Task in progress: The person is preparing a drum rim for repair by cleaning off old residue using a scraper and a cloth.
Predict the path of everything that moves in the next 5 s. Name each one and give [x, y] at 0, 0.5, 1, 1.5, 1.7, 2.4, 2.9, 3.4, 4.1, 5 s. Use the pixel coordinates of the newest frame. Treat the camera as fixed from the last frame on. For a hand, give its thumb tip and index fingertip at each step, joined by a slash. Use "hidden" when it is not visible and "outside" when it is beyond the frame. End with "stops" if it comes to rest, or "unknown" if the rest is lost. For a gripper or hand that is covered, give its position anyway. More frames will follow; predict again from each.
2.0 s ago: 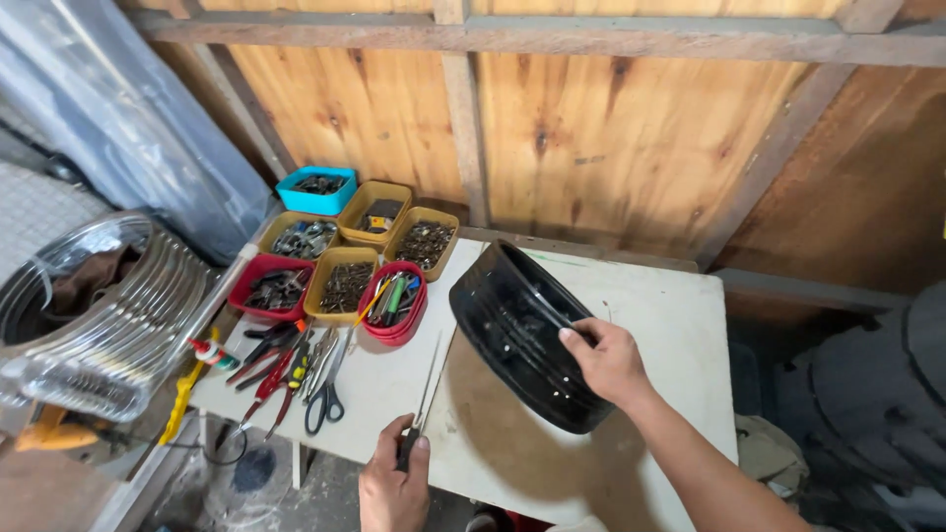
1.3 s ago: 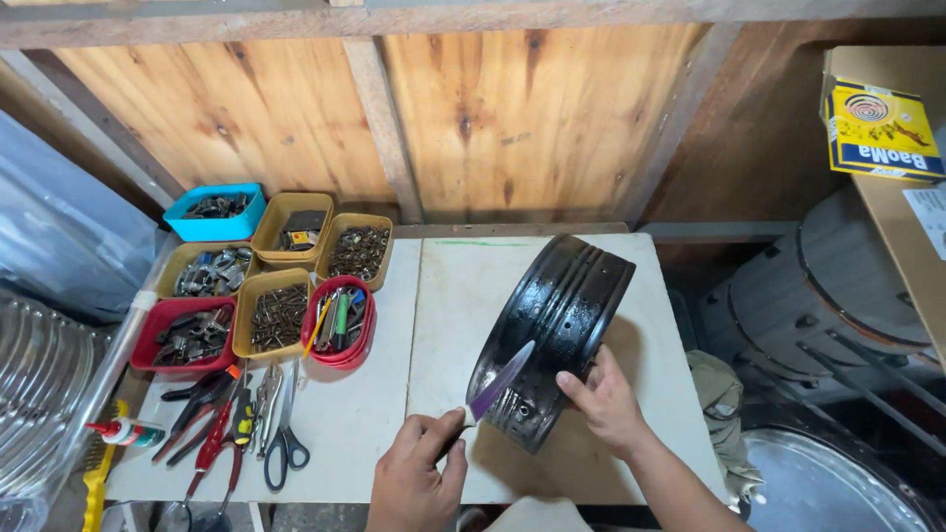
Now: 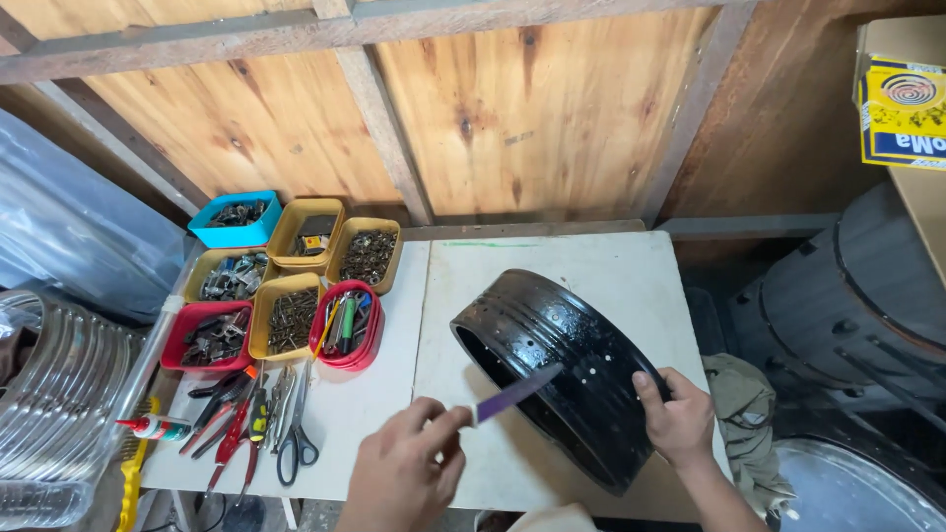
black metal drum shell: [562, 378] [581, 387] [575, 386] [566, 376] [566, 375] [560, 373] [560, 373] [558, 369] [563, 373] [564, 375]
purple-bladed knife with striped handle: [473, 417] [435, 414] [470, 436] [442, 405] [468, 420] [460, 412] [462, 415] [432, 382] [451, 377] [440, 388]
left hand: [456, 439]/[463, 409] [436, 448]/[439, 417] [456, 460]/[460, 431] [434, 426]/[437, 407] [456, 441]/[460, 416] [448, 434]/[450, 407] [452, 433]/[454, 411] [440, 401]/[433, 373] [478, 367]/[491, 344] [479, 379]/[487, 356]
right hand: [641, 377]/[644, 396] [683, 401]/[678, 406] [679, 398]/[676, 409] [643, 387]/[651, 399] [643, 386]/[652, 398] [634, 379]/[643, 393] [634, 376]/[642, 388] [628, 372]/[628, 382] [588, 415]/[633, 352] [590, 413]/[633, 351]

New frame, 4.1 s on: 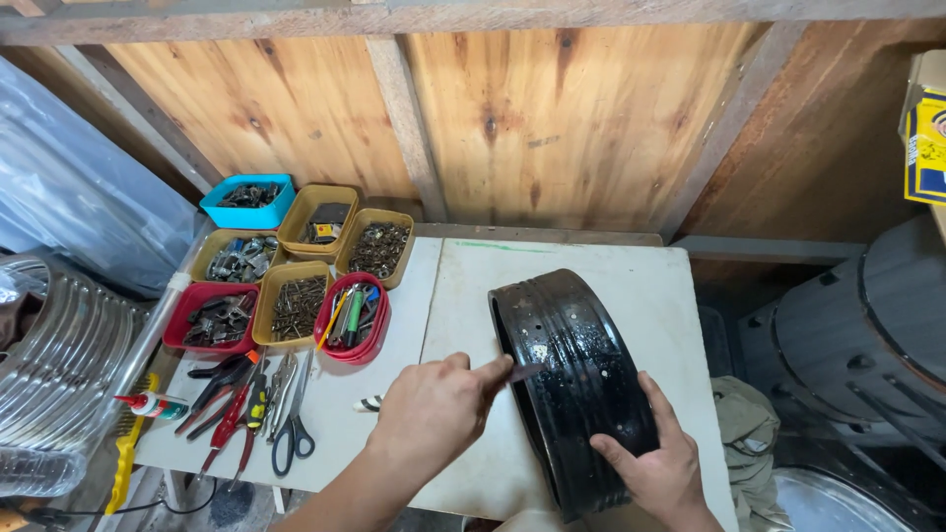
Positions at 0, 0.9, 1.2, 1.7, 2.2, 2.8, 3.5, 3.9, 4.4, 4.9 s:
purple-bladed knife with striped handle: [461, 387] [449, 398] [445, 384] [461, 389] [447, 377] [461, 384] [462, 391] [471, 388] [470, 377] [514, 401]
left hand: [490, 380]/[505, 356] [490, 393]/[499, 368] [488, 383]/[503, 353] [496, 381]/[509, 356] [499, 373]/[513, 345] [509, 382]/[522, 355] [512, 387]/[520, 360] [512, 386]/[529, 363] [509, 378]/[531, 342] [537, 403]/[558, 373]
right hand: [597, 437]/[647, 374] [599, 435]/[647, 373] [600, 436]/[648, 375] [601, 443]/[651, 380] [602, 445]/[651, 382] stops

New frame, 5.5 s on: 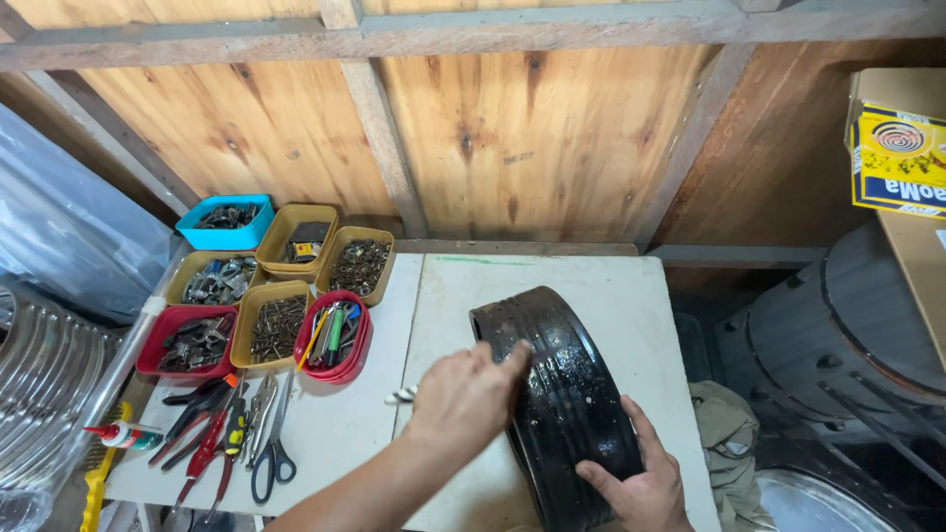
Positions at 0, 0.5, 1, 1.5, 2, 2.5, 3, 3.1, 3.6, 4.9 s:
purple-bladed knife with striped handle: [469, 377] [493, 399] [479, 373] [488, 374] [511, 410] [471, 367] [472, 384] [494, 404] [463, 373] [486, 414]
left hand: [503, 384]/[527, 347] [516, 399]/[543, 361] [514, 381]/[536, 342] [516, 387]/[547, 343] [525, 411]/[557, 380] [508, 375]/[528, 339] [502, 396]/[533, 353] [505, 404]/[535, 374] [490, 382]/[520, 347] [507, 419]/[533, 377]

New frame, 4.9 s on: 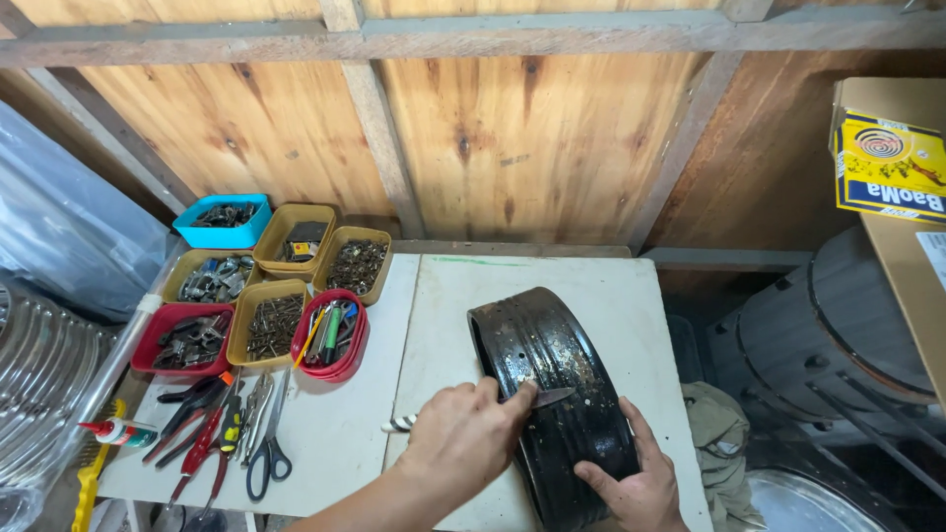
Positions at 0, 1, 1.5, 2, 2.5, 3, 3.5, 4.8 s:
black metal drum shell: [553, 408] [555, 411] [548, 397] [544, 397] [522, 409] [512, 399] [511, 392] [529, 411]
purple-bladed knife with striped handle: [482, 409] [499, 403] [524, 434] [471, 364] [425, 355] [411, 407] [381, 374] [411, 374]
left hand: [502, 414]/[528, 374] [530, 408]/[552, 365] [555, 428]/[565, 387] [513, 371]/[522, 345] [453, 366]/[479, 346] [430, 410]/[467, 388] [415, 376]/[437, 353] [444, 380]/[466, 349]
right hand: [582, 462]/[626, 401] [582, 463]/[600, 414] [574, 451]/[593, 397] [566, 435]/[585, 389] [542, 472]/[587, 435] [536, 489]/[586, 454] [536, 473]/[576, 440] [563, 508]/[598, 470]

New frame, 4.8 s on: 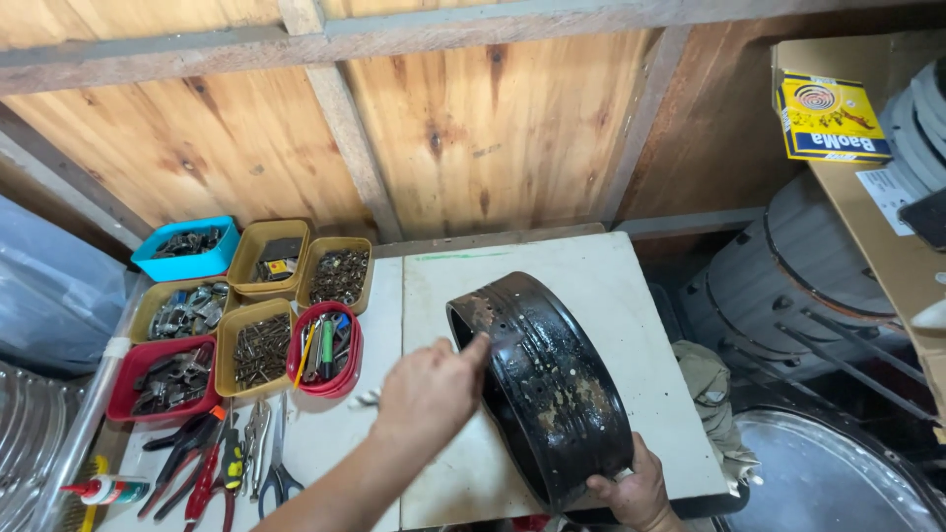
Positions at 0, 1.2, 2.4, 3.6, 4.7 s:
purple-bladed knife with striped handle: [433, 368] [476, 417] [465, 381] [476, 370] [485, 367]
left hand: [468, 367]/[482, 335] [495, 422]/[522, 381] [495, 391]/[521, 351] [503, 376]/[528, 340] [514, 377]/[534, 339]
right hand: [589, 475]/[612, 435] [581, 461]/[596, 431] [574, 451]/[590, 426] [571, 444]/[592, 415] [568, 436]/[591, 406]

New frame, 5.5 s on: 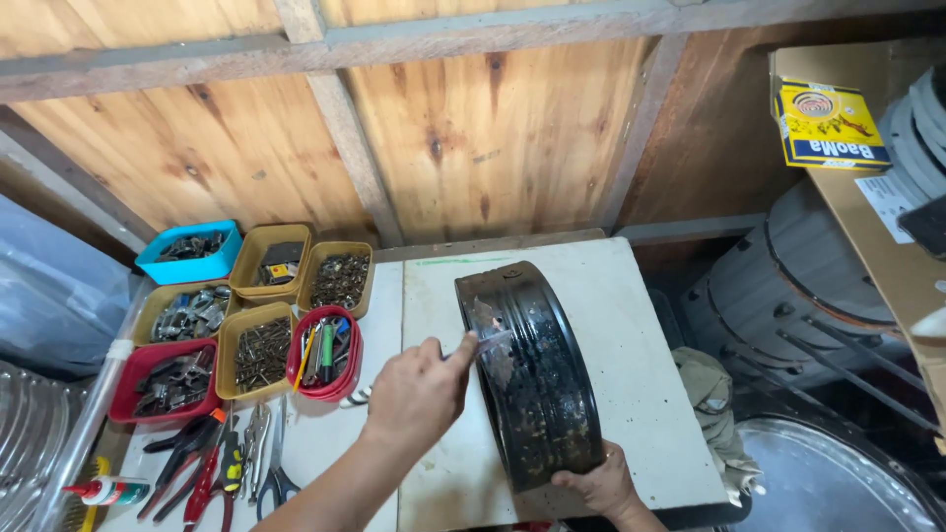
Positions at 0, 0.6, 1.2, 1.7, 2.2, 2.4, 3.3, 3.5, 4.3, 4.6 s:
black metal drum shell: [529, 375] [525, 380] [520, 368] [515, 360] [515, 371] [518, 371] [528, 391] [527, 387] [526, 387] [528, 395]
purple-bladed knife with striped handle: [429, 366] [420, 387] [435, 438] [422, 401] [448, 385] [447, 386] [420, 395] [401, 379] [419, 402] [413, 402]
left hand: [450, 371]/[472, 332] [452, 392]/[464, 354] [450, 444]/[485, 401] [432, 411]/[466, 371] [466, 397]/[497, 352] [468, 401]/[497, 358] [450, 402]/[470, 366] [448, 379]/[461, 350] [448, 414]/[473, 375] [444, 409]/[463, 368]
right hand: [552, 472]/[566, 454] [567, 438]/[571, 418] [614, 466]/[618, 416] [570, 420]/[566, 401] [561, 428]/[561, 408] [564, 433]/[565, 409] [583, 471]/[584, 437] [584, 475]/[581, 442] [584, 474]/[577, 447] [584, 488]/[576, 477]

